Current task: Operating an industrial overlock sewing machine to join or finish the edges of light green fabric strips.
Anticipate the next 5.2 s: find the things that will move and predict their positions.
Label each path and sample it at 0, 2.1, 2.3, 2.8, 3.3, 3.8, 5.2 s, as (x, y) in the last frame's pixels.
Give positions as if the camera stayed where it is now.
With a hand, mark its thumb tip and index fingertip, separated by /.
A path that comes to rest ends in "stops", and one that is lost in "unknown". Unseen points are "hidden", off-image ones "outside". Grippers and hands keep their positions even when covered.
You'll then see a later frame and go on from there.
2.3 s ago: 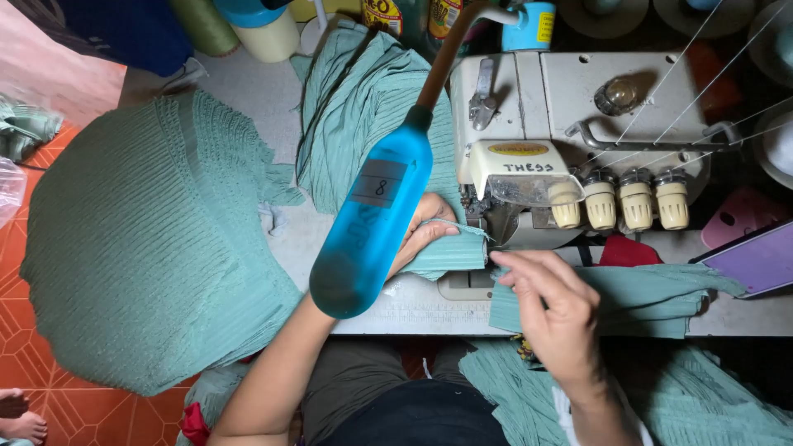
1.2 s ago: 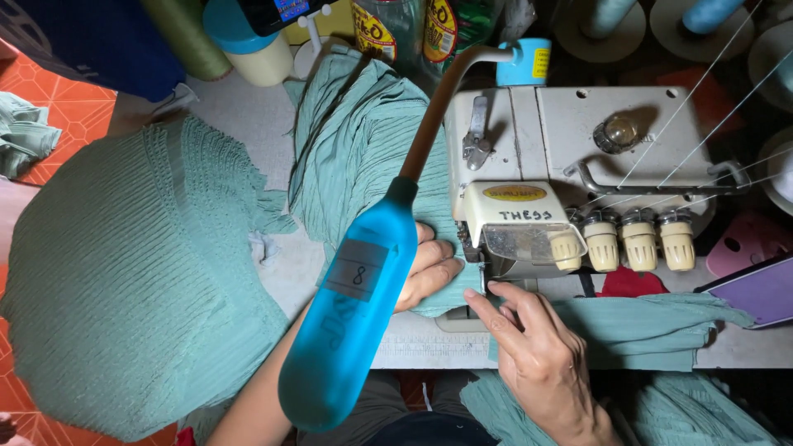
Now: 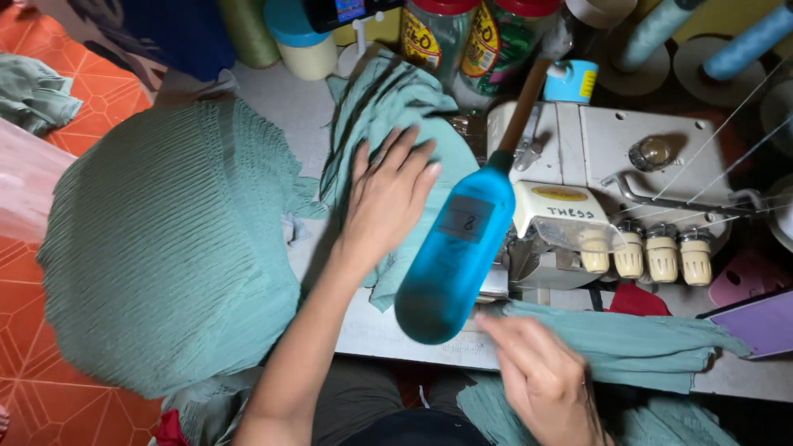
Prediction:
pleated green fabric panel: (155, 248) (453, 329) (484, 311) (460, 331) (447, 322) (439, 306) (439, 306)
light green fabric strip: hidden (655, 350) (655, 350) (655, 350) (655, 350) (659, 352) (518, 389)
left hand: (430, 172)/(433, 146) outside/(481, 423) (487, 335)/(490, 274) (470, 283)/(477, 243) (465, 247)/(445, 242) (361, 225)/(366, 196) (487, 403)/(488, 383)
right hand: (504, 336)/(480, 318) (502, 280)/(491, 274) (507, 297)/(487, 287) (445, 373)/(434, 341) (430, 391)/(420, 359) (574, 342)/(575, 321) (502, 332)/(520, 310)

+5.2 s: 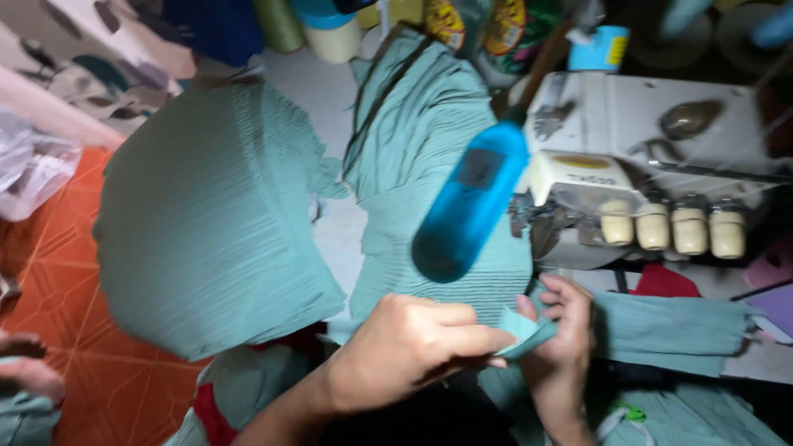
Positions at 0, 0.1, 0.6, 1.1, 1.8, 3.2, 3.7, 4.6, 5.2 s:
pleated green fabric panel: (403, 254) (403, 254) (496, 290) (513, 271) (515, 285) (507, 298) (481, 269) (454, 131) (454, 131)
light green fabric strip: (523, 330) (532, 330) (544, 250) (561, 220) (569, 213) (546, 239) hidden hidden hidden
light green fabric strip: hidden hidden (637, 325) (637, 325) (637, 325) (637, 325) (637, 325) (609, 321) (613, 312)
left hand: (498, 358)/(501, 341) (522, 318)/(510, 311) (499, 241)/(481, 253) (505, 223)/(482, 239) (525, 261)/(511, 239) (495, 256)/(507, 242) (446, 159)/(464, 141) (559, 339)/(571, 328) (580, 321)/(583, 328)
right hand: (518, 304)/(537, 284) (508, 305)/(535, 281) (496, 304)/(508, 283) (494, 309)/(499, 289) (493, 308)/(498, 288) (496, 320)/(525, 283) (497, 308)/(504, 283) (635, 302)/(632, 298) (614, 328)/(611, 318)

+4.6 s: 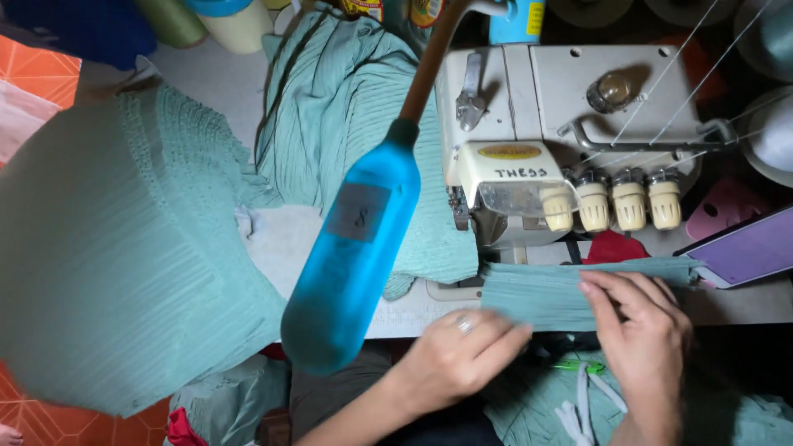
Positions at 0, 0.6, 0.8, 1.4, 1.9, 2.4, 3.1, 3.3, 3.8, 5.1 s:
light green fabric strip: (564, 295) (566, 288) (574, 298) (434, 316) (459, 290) (445, 261) (446, 264) (455, 264) (453, 261) (320, 277)
left hand: (512, 335)/(522, 322) (532, 310)/(536, 317) (512, 327)/(530, 323) (441, 339)/(443, 284) (471, 272)/(458, 273) (456, 237)/(438, 243) (434, 238)/(452, 232) (442, 240)/(453, 244) (429, 234)/(447, 230) (318, 208)/(296, 180)
right hand: (584, 281)/(581, 276) (569, 303)/(564, 294) (613, 304)/(600, 296) (444, 301)/(443, 297) (498, 272)/(464, 285) (525, 260)/(461, 281) (473, 273)/(463, 292) (471, 272)/(464, 292) (474, 272)/(467, 287) (482, 302)/(479, 340)

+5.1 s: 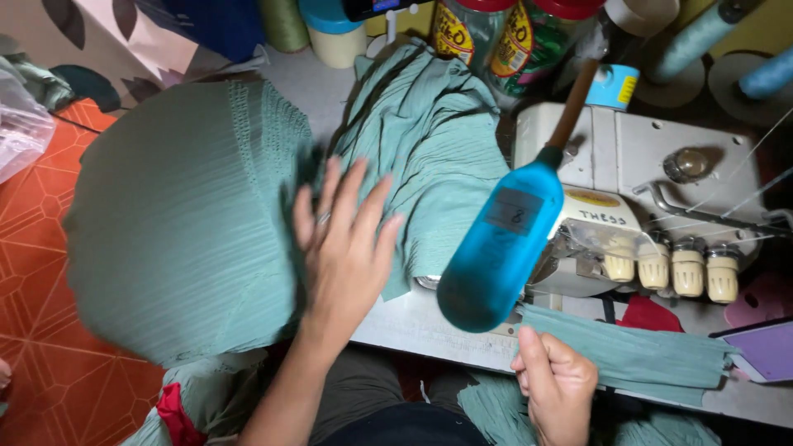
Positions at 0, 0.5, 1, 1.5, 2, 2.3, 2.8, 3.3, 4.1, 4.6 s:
pleated green fabric panel: (174, 223) (174, 223) (170, 230) (234, 273) (425, 335) (486, 328) (469, 355) (470, 414) (477, 332) (497, 318)
left hand: (399, 213)/(387, 184) (247, 287)/(237, 278) (239, 277)/(228, 279) (319, 375)/(347, 355) outside (490, 365)/(499, 304) (488, 303)/(505, 263) (446, 425)/(495, 434) (460, 286)/(482, 249) (460, 216)/(461, 226)

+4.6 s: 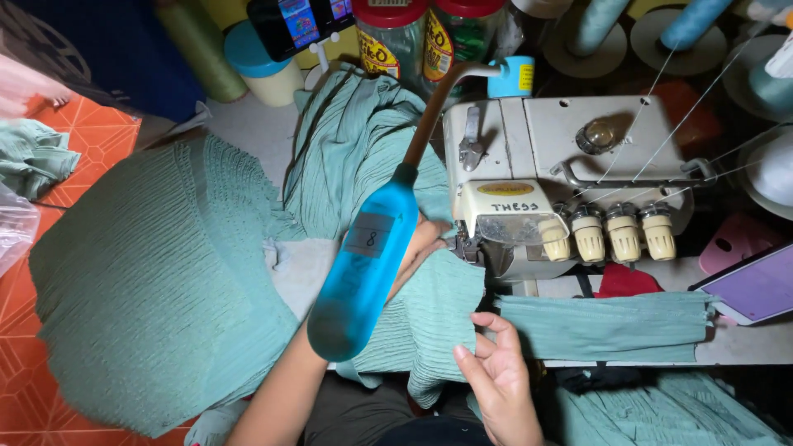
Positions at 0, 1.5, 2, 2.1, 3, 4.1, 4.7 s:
pleated green fabric panel: (428, 316) (407, 297) (407, 297) (407, 297) (407, 297) (429, 323) (435, 303)
light green fabric strip: (601, 326) (578, 326) (453, 384) (443, 362) (447, 367) (454, 284) (454, 284)
left hand: (399, 222)/(404, 231) (459, 397)/(474, 383) (434, 370)/(468, 356) (413, 367)/(464, 373) (437, 322)/(448, 307) (449, 263)/(440, 261) (431, 248)/(416, 257)
right hand: (460, 348)/(471, 318) (581, 333)/(583, 328) (462, 412)/(490, 344) (451, 410)/(477, 340) (448, 367)/(450, 356) (455, 330)/(477, 310) (453, 345)/(463, 318)

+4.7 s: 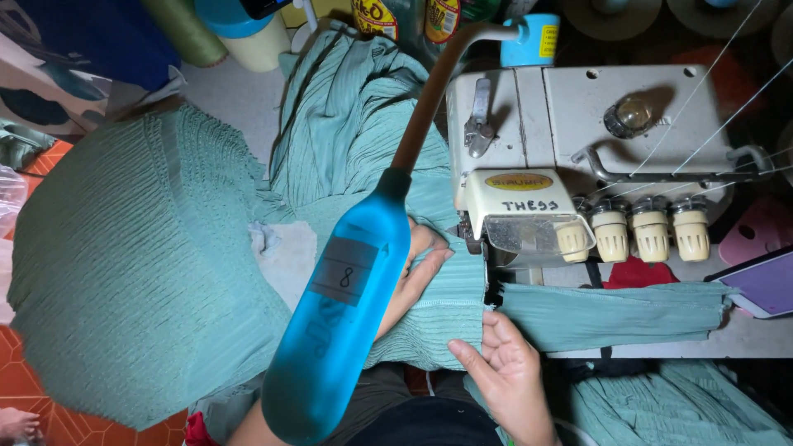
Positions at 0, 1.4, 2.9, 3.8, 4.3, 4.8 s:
pleated green fabric panel: (434, 316) (449, 337) (437, 310) (411, 263) stops
left hand: (431, 249)/(414, 260) (454, 264)/(437, 279) (400, 190)/(419, 183) (417, 415)/(399, 404) (352, 330)/(341, 391) (512, 335)/(534, 304)
right hand: (453, 347)/(464, 317) (453, 350)/(454, 313) (457, 344)/(466, 309) (427, 360)/(468, 357) (497, 322)/(469, 393) (606, 321)/(601, 312)

